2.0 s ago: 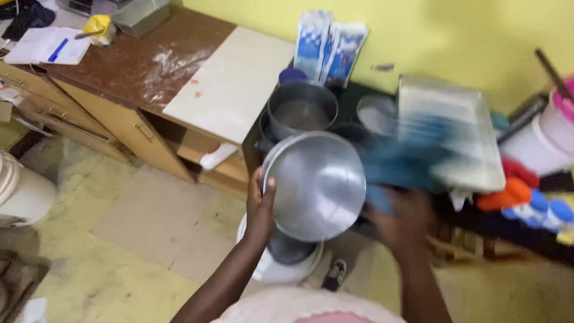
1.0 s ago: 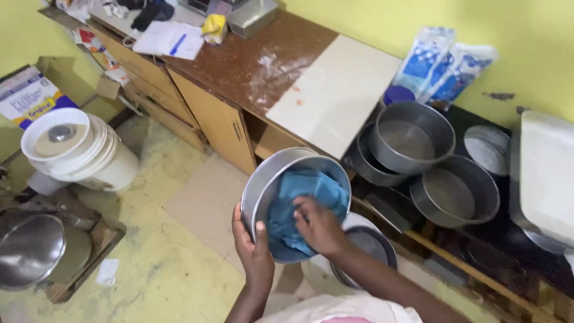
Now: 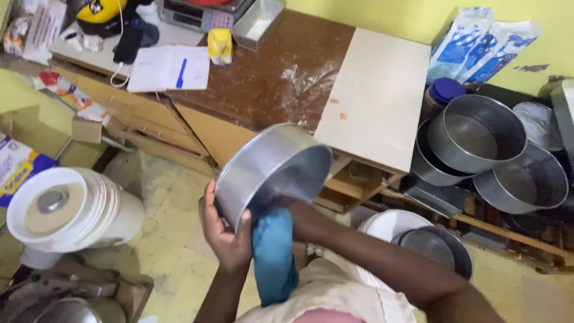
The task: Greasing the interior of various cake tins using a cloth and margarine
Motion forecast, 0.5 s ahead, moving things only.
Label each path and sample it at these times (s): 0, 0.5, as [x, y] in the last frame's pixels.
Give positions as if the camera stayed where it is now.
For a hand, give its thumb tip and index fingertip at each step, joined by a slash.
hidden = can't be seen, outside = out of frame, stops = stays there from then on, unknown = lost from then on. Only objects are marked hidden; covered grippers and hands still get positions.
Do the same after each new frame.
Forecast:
shiny silver round cake tin: [274, 178] [252, 93]
teal cloth: [274, 253] [273, 157]
left hand: [251, 210]/[212, 183] [226, 120]/[192, 101]
right hand: [272, 202]/[264, 205] [262, 159]/[256, 137]

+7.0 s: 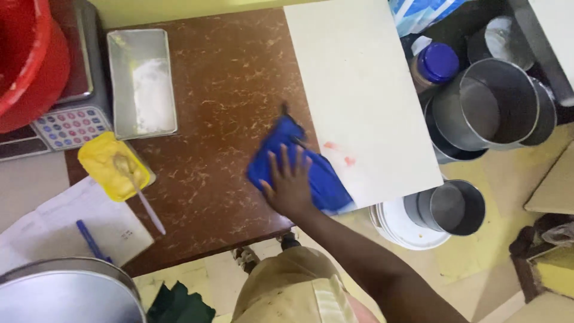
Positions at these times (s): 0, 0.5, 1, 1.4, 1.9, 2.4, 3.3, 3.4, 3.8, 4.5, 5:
shiny silver round cake tin: hidden hidden [100, 264] [267, 119] [406, 120] [383, 90] [389, 70] [369, 79] [378, 33] [322, 91] [353, 120]
teal cloth: hidden hidden [178, 313] [316, 205] [393, 145] [382, 117] [345, 131] [359, 134] [370, 120] [448, 77] [408, 61]
royal blue cloth: [296, 169] [265, 191] [241, 216] stops
right hand: [261, 180]/[270, 151] [239, 209]/[242, 182] [243, 322]/[221, 287] [359, 206]/[361, 198] [379, 183]/[386, 117] [354, 171]/[351, 133] [367, 116]/[359, 114] [377, 112]/[366, 108] [372, 129]/[371, 108] [407, 107]/[411, 103] [394, 81]/[423, 12]

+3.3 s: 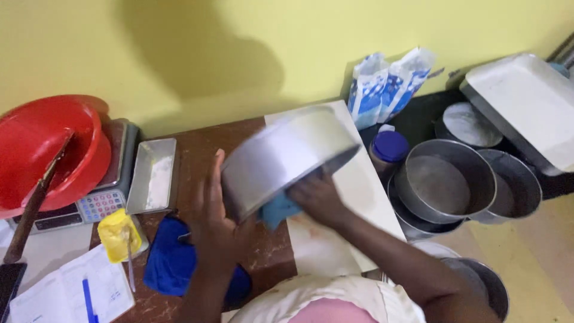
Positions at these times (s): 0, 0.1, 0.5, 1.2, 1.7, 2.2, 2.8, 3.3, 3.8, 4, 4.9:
shiny silver round cake tin: [289, 163] [293, 169] [279, 141] [249, 179] [286, 200] [276, 204] [273, 184] [259, 186] [249, 167] [265, 179] [270, 173]
teal cloth: [280, 208] [289, 211] [283, 199] [367, 165] [300, 157] [295, 158] [316, 154] [330, 162] [271, 204] [278, 161] [268, 213]
left hand: [253, 205]/[209, 159] [263, 206]/[215, 160] [269, 208]/[216, 163] [180, 203]/[208, 177] [230, 210]/[254, 201] [245, 213]/[264, 220] [267, 227]/[255, 225] [188, 190]/[210, 177] [237, 192]/[255, 177] [260, 199]/[274, 200] [234, 193]/[220, 184]
right hand: [297, 197]/[291, 195] [302, 193]/[294, 190] [286, 206]/[281, 190] [340, 189]/[342, 186] [286, 171]/[308, 127] [286, 157]/[298, 119] [303, 158]/[309, 141] [329, 138]/[319, 135] [271, 219]/[275, 186] [272, 174]/[292, 129] [295, 208]/[274, 174]

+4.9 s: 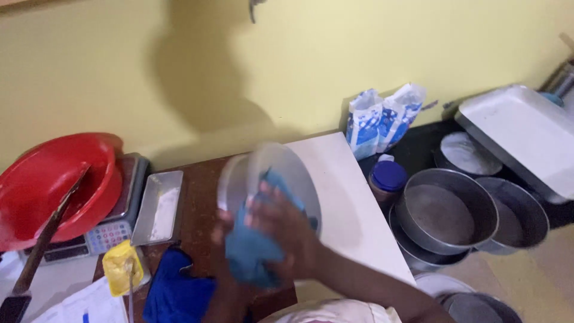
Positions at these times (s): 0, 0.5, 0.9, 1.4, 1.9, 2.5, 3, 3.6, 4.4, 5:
shiny silver round cake tin: [269, 197] [260, 189] [277, 183] [283, 173] [280, 181] [283, 175] [287, 191] [285, 208] [283, 192] [273, 227]
teal cloth: [260, 235] [312, 201] [339, 182] [273, 203] [273, 239] [278, 220] [276, 249] [285, 223] [276, 260] [280, 258]
left hand: [234, 218]/[221, 209] [287, 225]/[283, 228] [293, 220]/[264, 195] [241, 207]/[209, 181] [256, 217]/[225, 185] [258, 219]/[234, 188] [261, 216]/[243, 185] [252, 216]/[237, 198] [267, 214]/[248, 190] [251, 225]/[241, 205]
right hand: [285, 229]/[266, 198] [310, 199]/[318, 181] [322, 187]/[337, 165] [262, 230]/[260, 204] [276, 231]/[269, 218] [276, 223]/[276, 225] [279, 240]/[282, 241] [275, 226]/[280, 192] [259, 269]/[261, 236] [285, 262]/[281, 245]

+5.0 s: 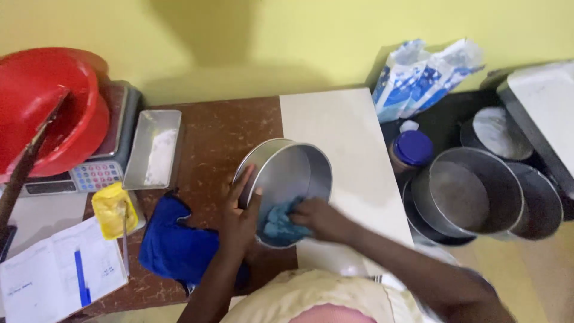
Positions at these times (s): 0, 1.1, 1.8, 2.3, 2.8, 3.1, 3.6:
shiny silver round cake tin: [283, 191] [223, 133] [240, 138] stops
teal cloth: [285, 223] [398, 248] [511, 212] [511, 204] [500, 219] [456, 172] [409, 159]
dark grey round cake tin: [468, 193] [468, 193] [458, 184] [443, 199] [442, 202] [467, 195] [424, 182]
left hand: [259, 188]/[250, 164] [211, 155]/[192, 142] [336, 209]/[329, 191] [423, 182]/[396, 167] [426, 185]/[405, 163] [446, 176]/[424, 149] [406, 185]/[383, 147]
right hand: [291, 228]/[288, 209] [390, 240]/[397, 237] [487, 214]/[533, 226] [497, 196]/[534, 203] [497, 211]/[522, 217] [434, 193]/[457, 175] [387, 173]/[402, 157]

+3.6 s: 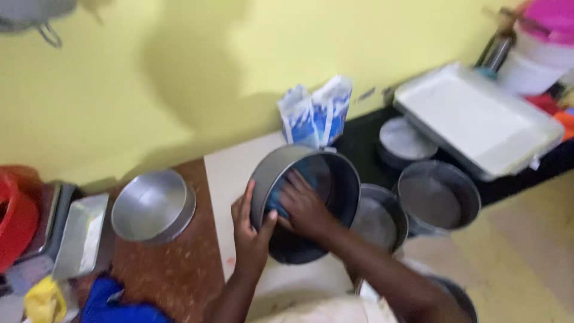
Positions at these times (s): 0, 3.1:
teal cloth: [294, 187] [275, 223]
dark grey round cake tin: [305, 204] [285, 158]
left hand: [270, 213]/[247, 185] [202, 213]/[212, 203]
right hand: [279, 204]/[287, 187] [267, 241]/[279, 230]

